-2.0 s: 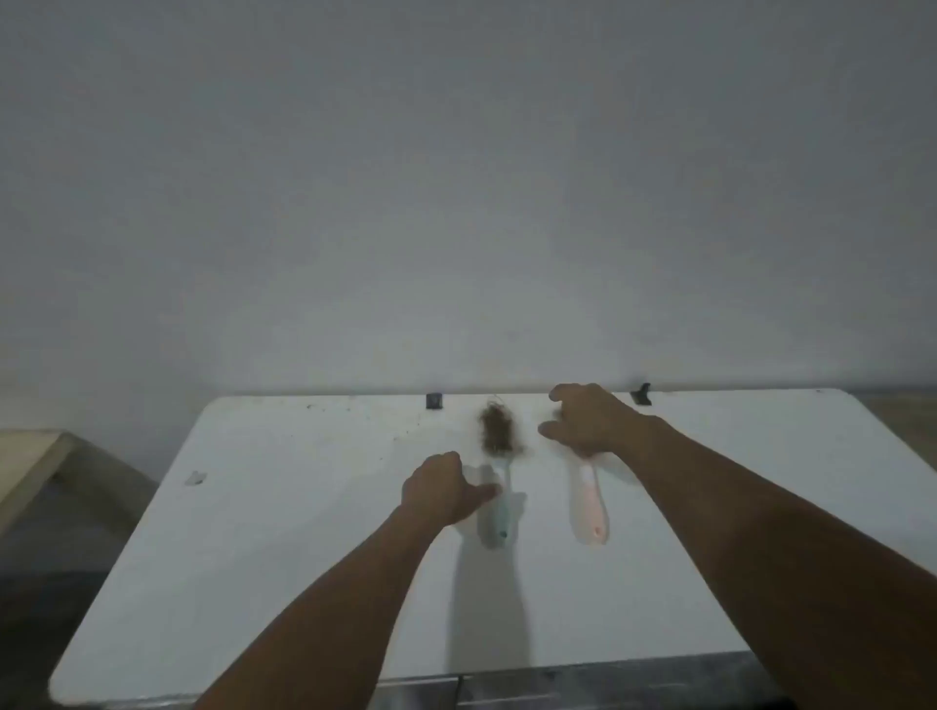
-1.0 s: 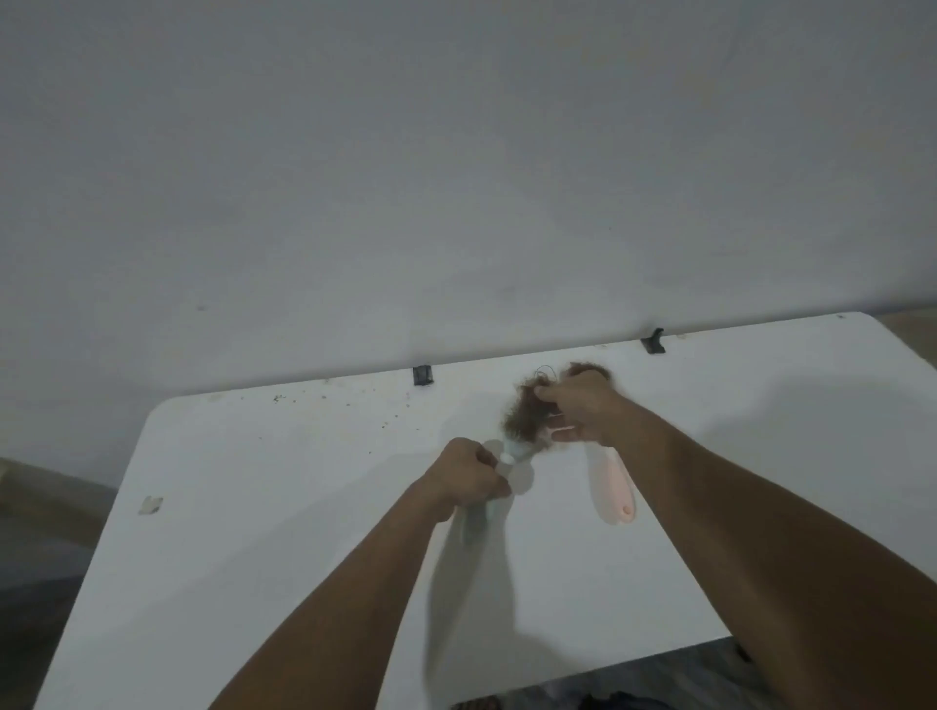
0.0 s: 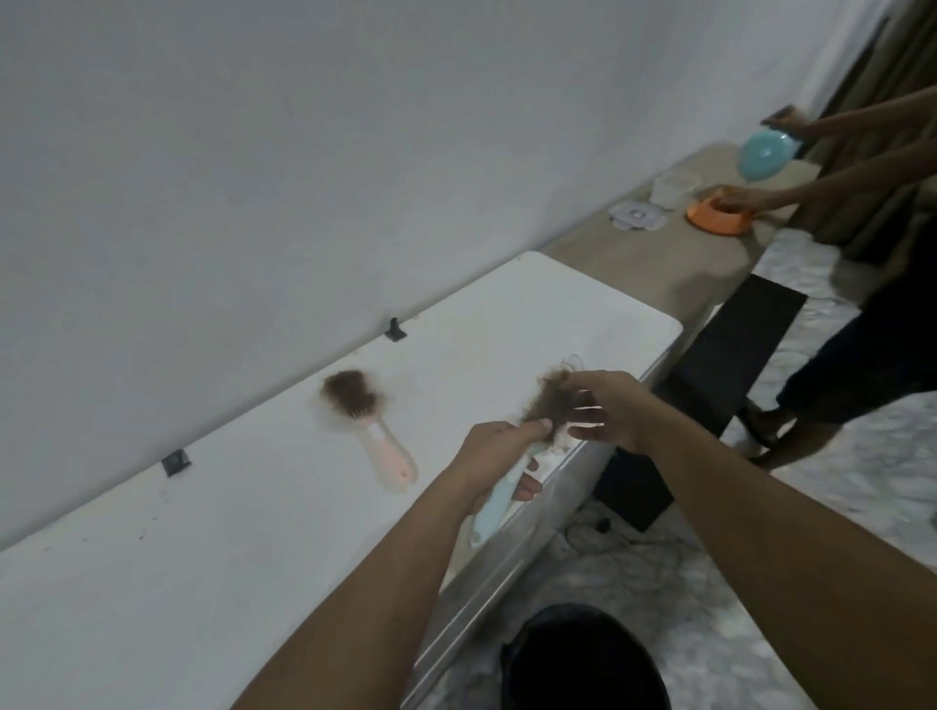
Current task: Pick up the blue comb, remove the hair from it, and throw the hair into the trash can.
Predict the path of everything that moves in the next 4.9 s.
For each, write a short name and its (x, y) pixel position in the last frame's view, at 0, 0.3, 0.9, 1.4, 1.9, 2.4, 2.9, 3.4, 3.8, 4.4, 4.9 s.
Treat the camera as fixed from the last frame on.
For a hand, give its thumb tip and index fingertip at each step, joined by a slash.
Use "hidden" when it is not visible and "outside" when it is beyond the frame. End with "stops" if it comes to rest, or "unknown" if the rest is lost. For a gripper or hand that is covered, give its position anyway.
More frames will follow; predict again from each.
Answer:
light blue hairbrush: (524, 457) (593, 495) (609, 610) (586, 657) (570, 677) (563, 662) (565, 652) (557, 642) stops
brown hair clump: (552, 401) (638, 442) (640, 577) (617, 638) (605, 669) (602, 670) (603, 653) (614, 652) (599, 645) (601, 638) (614, 634)
left hand: (551, 425)/(537, 450) (624, 464)/(608, 483) (626, 596)/(622, 601) (604, 644)/(596, 660) (600, 672)/(579, 682) (600, 666)/(572, 673) (595, 651)/(569, 658) (586, 640)/(555, 647) (594, 635)/(570, 647) (589, 628)/(578, 641) (580, 624)/(571, 637)
right hand: (560, 388)/(555, 392) (655, 425)/(644, 428) (655, 564)/(646, 556) (624, 621)/(627, 617) (626, 665)/(634, 639) (616, 663)/(606, 655) (608, 660)/(604, 622) (640, 644)/(631, 637) (607, 646)/(599, 628) (596, 658)/(594, 615) (636, 637)/(629, 630)

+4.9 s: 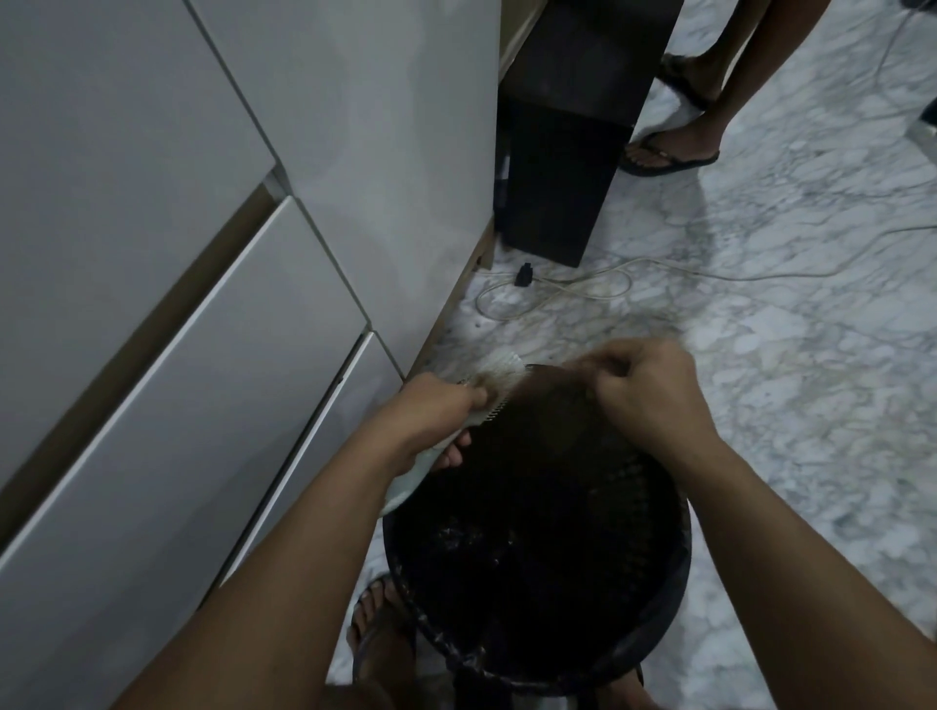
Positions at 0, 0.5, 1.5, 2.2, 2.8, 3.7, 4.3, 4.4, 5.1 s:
light blue hairbrush: (455, 432) (463, 429) (467, 416) (476, 419) (482, 423) (484, 405) (488, 397) (493, 398) (478, 404)
brown hair clump: (549, 382) (523, 388) (506, 373) hidden hidden hidden hidden hidden hidden
left hand: (483, 392)/(474, 419) (485, 400)/(489, 414) (469, 395)/(482, 396) (498, 364)/(498, 394) (507, 365)/(508, 402) (509, 356)/(502, 396) (498, 356)/(504, 395) (506, 357)/(511, 396) (496, 352)/(492, 387)
right hand: (591, 370)/(576, 363) (562, 389)/(539, 382) (565, 387)/(555, 376) (553, 392)/(557, 398) (537, 387)/(528, 375) (520, 391)/(516, 394) (521, 374)/(548, 352) (522, 379)/(541, 364) (531, 397)/(531, 404)

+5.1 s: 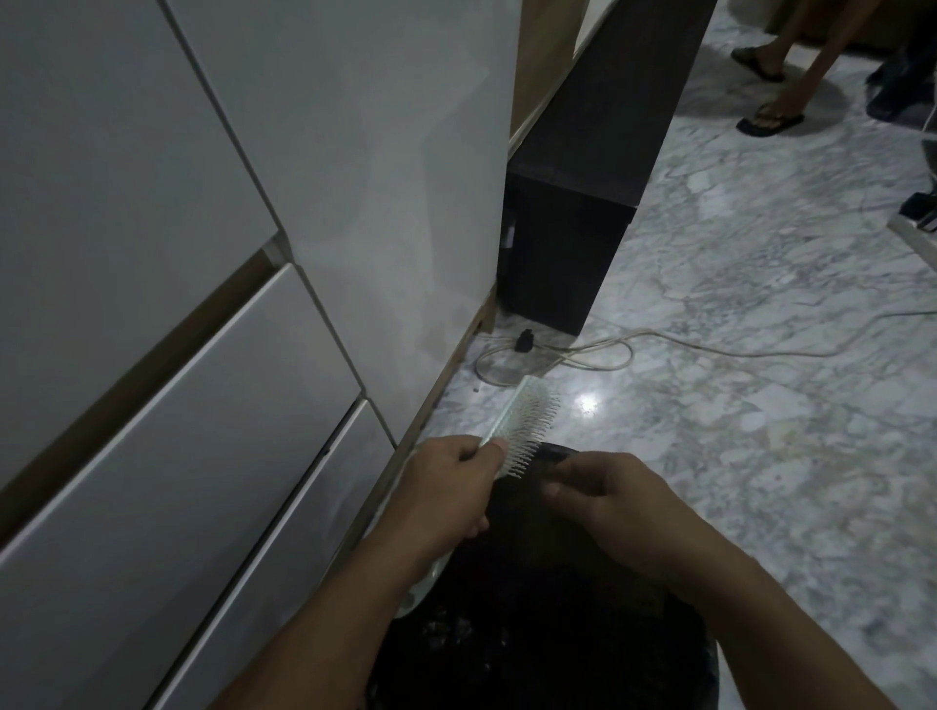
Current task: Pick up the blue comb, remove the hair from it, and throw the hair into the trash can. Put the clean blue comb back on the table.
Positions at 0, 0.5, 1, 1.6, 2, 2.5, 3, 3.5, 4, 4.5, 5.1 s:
light blue hairbrush: (477, 490) (472, 491) (464, 501) (458, 522) (460, 569) (420, 654) hidden hidden hidden hidden hidden
left hand: (500, 433)/(493, 470) (489, 430)/(498, 463) (482, 440)/(479, 476) (487, 476)/(482, 492) (475, 562)/(497, 541) (441, 692)/(461, 642) unknown
right hand: (537, 486)/(536, 494) (547, 513)/(551, 530) (526, 540)/(535, 498) (562, 505)/(551, 487) (511, 499)/(546, 434) (614, 496)/(597, 513) unknown

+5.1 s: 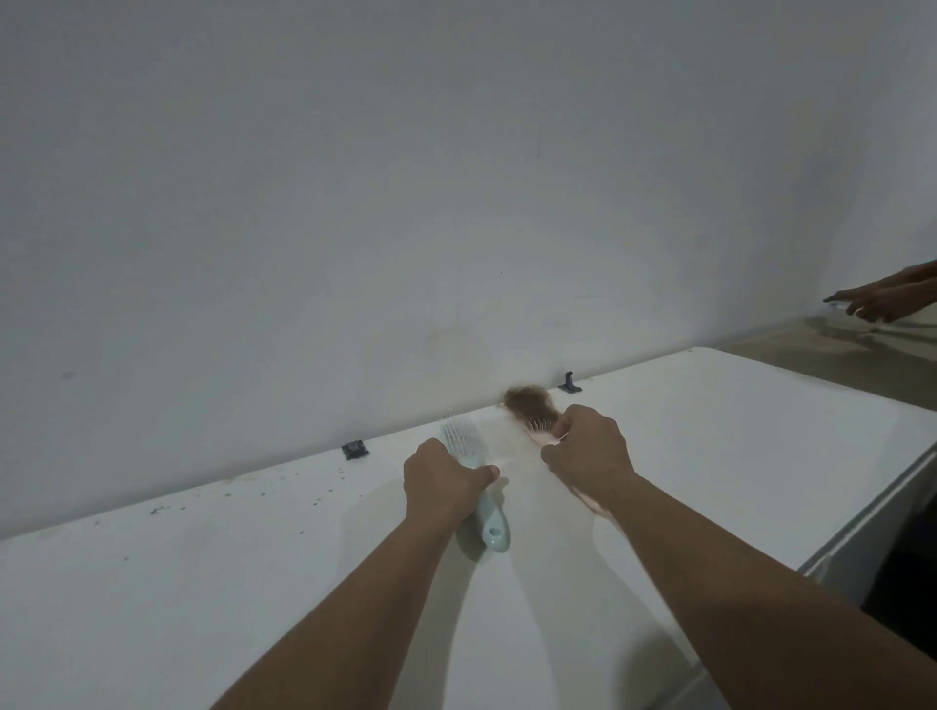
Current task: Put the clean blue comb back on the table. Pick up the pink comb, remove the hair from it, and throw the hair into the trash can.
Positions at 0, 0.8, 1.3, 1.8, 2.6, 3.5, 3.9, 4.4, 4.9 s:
pink hairbrush: (558, 451) (678, 507) (914, 648) outside outside outside outside outside outside
brown hair clump: (530, 404) (632, 431) (857, 538) outside outside outside outside outside outside
left hand: (499, 464)/(454, 467) (648, 500)/(657, 497) (929, 610)/(911, 618) outside outside outside outside outside outside
right hand: (555, 452)/(555, 434) (681, 534)/(720, 522) outside outside outside outside outside outside outside

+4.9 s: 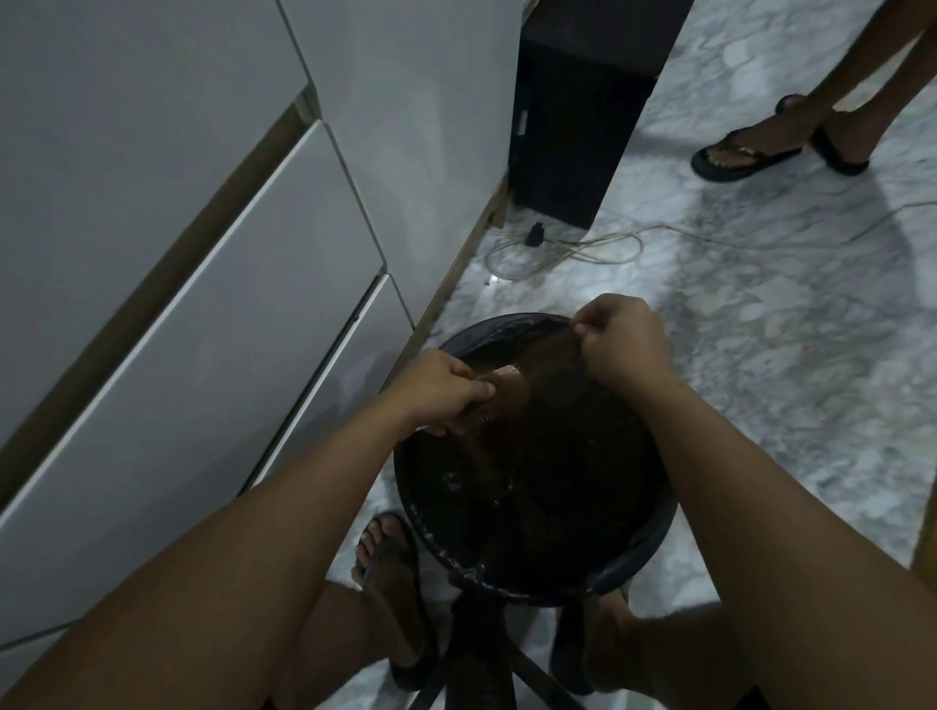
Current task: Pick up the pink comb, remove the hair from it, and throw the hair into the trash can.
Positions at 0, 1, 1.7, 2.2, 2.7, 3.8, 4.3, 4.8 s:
pink hairbrush: (444, 410) (451, 404) (454, 400) (435, 389) (445, 384) (443, 381) (446, 385) (445, 402)
brown hair clump: (539, 369) (508, 374) (516, 361) (497, 352) (503, 348) (523, 359) (527, 367) (534, 380)
left hand: (493, 385)/(490, 387) (500, 365)/(494, 372) (495, 367)/(498, 361) (476, 350)/(472, 344) (494, 343)/(487, 335) (488, 356)/(488, 352) (503, 358)/(499, 359) (507, 382)/(505, 382)
right hand: (586, 327)/(570, 327) (522, 375)/(502, 344) (511, 392)/(533, 353) (553, 380)/(546, 362) (517, 366)/(531, 359) (550, 334)/(539, 331) (532, 340)/(516, 326) (544, 355)/(521, 308)

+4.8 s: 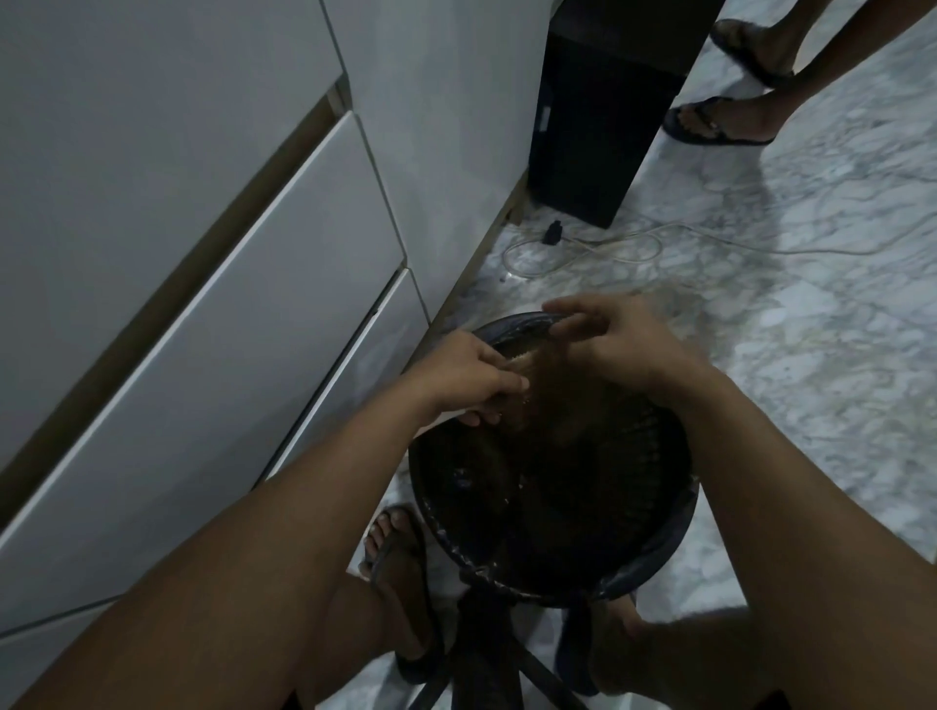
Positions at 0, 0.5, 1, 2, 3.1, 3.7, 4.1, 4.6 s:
pink hairbrush: (463, 400) (458, 384) (456, 374) (454, 368) (469, 368) (446, 333) (469, 345) (485, 361)
brown hair clump: (553, 381) (546, 377) (544, 366) (535, 339) (529, 341) hidden hidden hidden
left hand: (526, 381)/(523, 382) (511, 372)/(504, 376) (508, 361)/(498, 365) (489, 346)/(493, 332) (510, 318)/(516, 322) (478, 298)/(473, 300) (507, 315)/(507, 313) (521, 332)/(537, 323)
right hand: (565, 356)/(543, 308) (554, 349)/(545, 341) (556, 340)/(553, 334) (573, 342)/(575, 335) (525, 350)/(560, 315) (550, 375)/(555, 360) (547, 393)/(555, 369) (535, 368)/(549, 349)

